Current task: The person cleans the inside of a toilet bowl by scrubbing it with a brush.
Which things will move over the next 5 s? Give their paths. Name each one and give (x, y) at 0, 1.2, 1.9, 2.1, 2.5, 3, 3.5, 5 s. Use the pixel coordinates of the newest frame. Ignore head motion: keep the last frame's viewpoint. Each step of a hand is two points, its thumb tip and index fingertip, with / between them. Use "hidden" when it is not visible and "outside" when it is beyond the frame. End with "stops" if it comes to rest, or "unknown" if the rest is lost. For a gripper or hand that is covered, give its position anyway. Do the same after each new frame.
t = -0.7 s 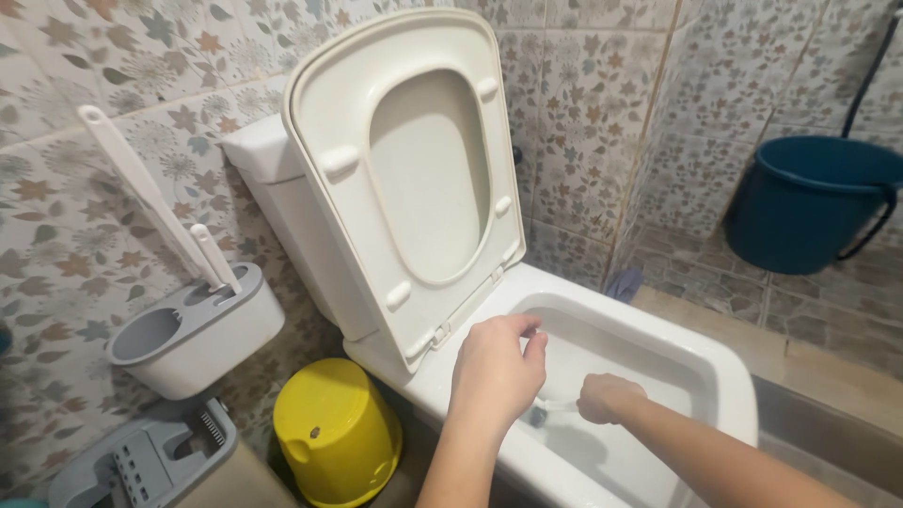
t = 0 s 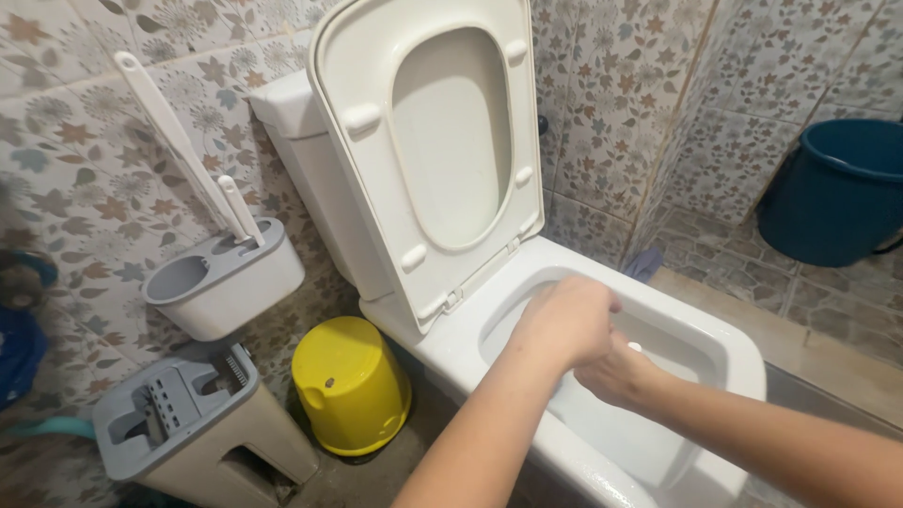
white toilet brush with blue-gray head: (631, 347) (581, 376) (552, 389) (577, 383) (580, 363) (582, 390) (571, 381) (587, 365)
left hand: (608, 338)/(611, 308) (539, 337)/(549, 322) (515, 334)/(528, 320) (511, 329)/(521, 316) (528, 326)/(536, 314) (545, 331)/(554, 316) (549, 327)/(555, 312) (543, 345)/(548, 330)
right hand: (592, 367)/(587, 357) (598, 374)/(616, 376) (590, 400)/(593, 399) (597, 377)/(609, 389) (609, 367)/(614, 372) (596, 384)/(612, 400) (595, 390)/(597, 393) (627, 373)/(616, 352)

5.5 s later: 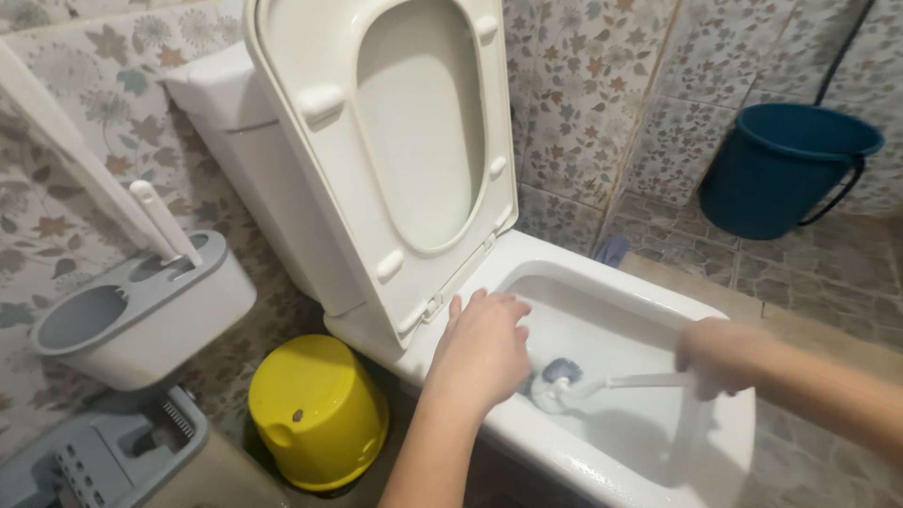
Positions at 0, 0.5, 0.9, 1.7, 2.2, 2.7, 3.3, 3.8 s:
white toilet brush with blue-gray head: (628, 381) (592, 393) (564, 372) (571, 368) (554, 362) (572, 372) (559, 392) (563, 387)
left hand: (519, 333)/(526, 310) (496, 314)/(504, 294) (502, 313)/(511, 292) (504, 312)/(515, 289) (503, 308)/(514, 288) (507, 312)/(518, 292) (511, 314)/(524, 295) (531, 323)/(545, 303)
right hand: (713, 384)/(687, 370) (648, 412)/(625, 390) (594, 373)/(602, 385) (614, 367)/(610, 358) (574, 360)/(592, 358) (603, 376)/(621, 391) (593, 413)/(606, 417) (585, 394)/(599, 393)

